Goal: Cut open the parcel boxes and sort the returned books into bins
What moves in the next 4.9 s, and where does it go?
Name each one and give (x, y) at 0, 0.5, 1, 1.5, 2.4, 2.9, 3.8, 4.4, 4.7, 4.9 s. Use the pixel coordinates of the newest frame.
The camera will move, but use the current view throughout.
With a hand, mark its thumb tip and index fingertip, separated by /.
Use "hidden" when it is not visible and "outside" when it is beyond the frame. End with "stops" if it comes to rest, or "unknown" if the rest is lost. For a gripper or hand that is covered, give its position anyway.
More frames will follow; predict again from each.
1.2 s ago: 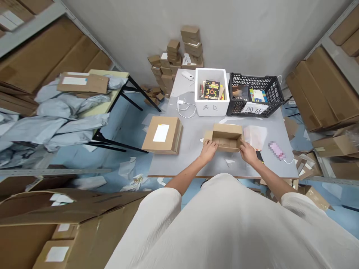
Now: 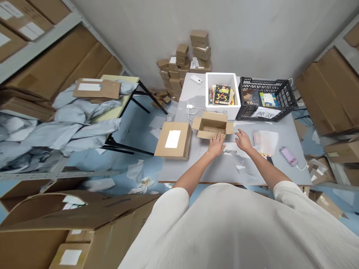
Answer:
white foam wrapping sheet: (265, 142) (266, 141) (264, 140) (258, 142) (258, 145) (257, 145) (253, 149) (255, 149) (255, 148) (257, 145)
left hand: (224, 145)/(225, 135) (250, 153)/(252, 145) (263, 153)/(265, 148) (260, 154)/(258, 148) (255, 161)/(254, 153) (252, 155)/(256, 149) (249, 154)/(251, 149) (250, 151)/(251, 149) (254, 149)/(255, 146) (258, 145)/(258, 143)
right hand: (236, 139)/(234, 133) (262, 152)/(259, 148) (270, 154)/(268, 148) (267, 152)/(263, 147) (265, 149)/(261, 146) (255, 159)/(249, 151) (265, 151)/(263, 148) (262, 149)/(259, 146) (258, 150)/(254, 144) (260, 145)/(256, 143)

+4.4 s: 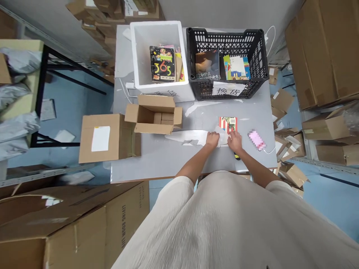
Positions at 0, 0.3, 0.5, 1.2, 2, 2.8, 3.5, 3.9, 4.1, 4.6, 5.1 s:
white foam wrapping sheet: (223, 137) (221, 136) (222, 133) (201, 123) (170, 117) (159, 112) (162, 115) stops
book with American flag cover: (228, 126) (228, 126) (228, 126) (228, 126) (228, 126) (228, 126) (226, 131) (226, 129) (226, 130) (223, 130) (222, 131)
left hand: (215, 140)/(218, 137) (218, 139)/(220, 135) (219, 136)/(221, 133) (194, 129)/(197, 125) (156, 119)/(159, 117) (168, 124)/(174, 119) (219, 137)/(223, 132) (224, 141)/(226, 136) (224, 142)/(225, 136) (223, 145)/(224, 139) (217, 141)/(216, 136)
right hand: (229, 138)/(227, 133) (223, 139)/(220, 133) (224, 135)/(220, 132) (200, 128)/(197, 123) (167, 126)/(163, 121) (185, 125)/(181, 122) (229, 135)/(224, 132) (232, 139)/(231, 135) (232, 139)/(230, 134) (232, 135)/(232, 128) (228, 135)/(226, 132)

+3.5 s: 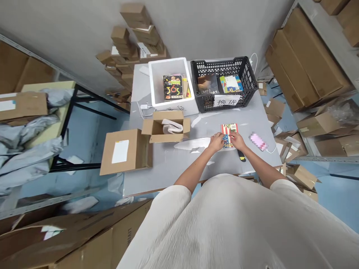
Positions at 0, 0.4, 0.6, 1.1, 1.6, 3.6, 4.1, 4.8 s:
book with American flag cover: (229, 135) (229, 135) (229, 135) (226, 136) (225, 137) (217, 141) (219, 147) (220, 148)
left hand: (223, 140)/(226, 136) (228, 145)/(229, 140) (228, 146)/(228, 141) (228, 149)/(227, 143) (222, 145)/(220, 141) (221, 144)/(220, 144) (216, 149)/(214, 149) (219, 154)/(215, 151)
right hand: (231, 138)/(227, 136) (235, 143)/(233, 139) (235, 143)/(232, 139) (235, 139)/(233, 133) (231, 138)/(229, 136) (220, 150)/(217, 151) (227, 152)/(224, 150) (228, 152)/(229, 149)

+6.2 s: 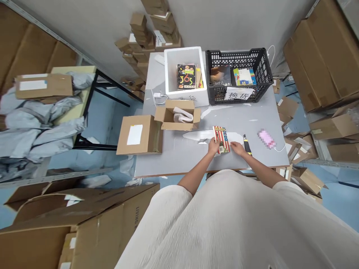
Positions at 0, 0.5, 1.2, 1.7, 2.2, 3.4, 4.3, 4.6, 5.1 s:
book with American flag cover: (221, 140) (219, 141) (232, 134) (222, 139) (222, 140) (227, 106) (196, 90) (181, 76) (181, 76)
left hand: (218, 141)/(219, 138) (217, 147)/(214, 144) (223, 141)/(224, 140) (218, 144)/(217, 144) (220, 147)/(218, 145) (222, 122)/(220, 120) (188, 102)/(188, 102) (178, 96)/(172, 91) (173, 109)/(171, 104)
right hand: (230, 144)/(228, 145) (228, 148)/(227, 148) (234, 138)/(236, 138) (227, 148)/(226, 146) (228, 148)/(228, 146) (237, 117)/(236, 115) (205, 96)/(204, 95) (191, 94)/(194, 87) (194, 106)/(195, 103)

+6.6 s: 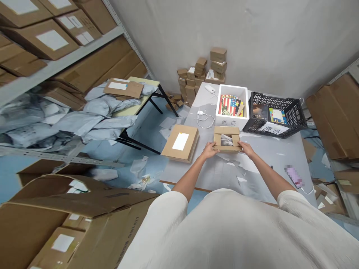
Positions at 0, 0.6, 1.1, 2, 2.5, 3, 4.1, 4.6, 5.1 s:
small open cardboard box: (227, 140) (237, 157) (257, 159) (342, 201) outside outside hidden hidden hidden
white foam wrapping sheet: (227, 140) (236, 153) (256, 158) (339, 199) hidden hidden hidden hidden hidden
left hand: (219, 151)/(217, 143) (226, 159)/(225, 159) (240, 162)/(238, 156) (306, 186)/(311, 180) (331, 197)/(341, 191) (319, 192)/(326, 187) (228, 162)/(230, 155) (189, 155)/(191, 147) (175, 155)/(171, 145)
right hand: (238, 141)/(236, 143) (247, 157)/(247, 155) (266, 168)/(267, 164) (341, 221)/(344, 219) outside (343, 218)/(340, 213) (245, 166)/(244, 164) (209, 156)/(208, 154) (191, 158)/(191, 151)

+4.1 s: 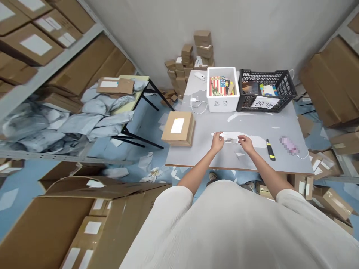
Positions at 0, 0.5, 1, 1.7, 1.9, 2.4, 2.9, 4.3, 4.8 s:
sealed cardboard parcel with white label: (179, 128) (180, 128) (183, 128) (201, 123) (212, 125) (235, 127) (237, 129) (234, 131) (235, 135)
left hand: (222, 139)/(223, 132) (185, 137)/(186, 129) (173, 139)/(167, 132) (194, 138)/(188, 129) (205, 139)/(200, 130) (230, 140)/(227, 131) (235, 141)/(234, 134) (230, 138)/(229, 131) (225, 132)/(223, 124)
right hand: (239, 140)/(238, 138) (204, 135)/(203, 134) (188, 139)/(187, 134) (204, 136)/(206, 127) (215, 137)/(218, 130) (242, 140)/(243, 134) (246, 133)/(245, 128) (252, 130)/(251, 129) (250, 133)/(249, 130)

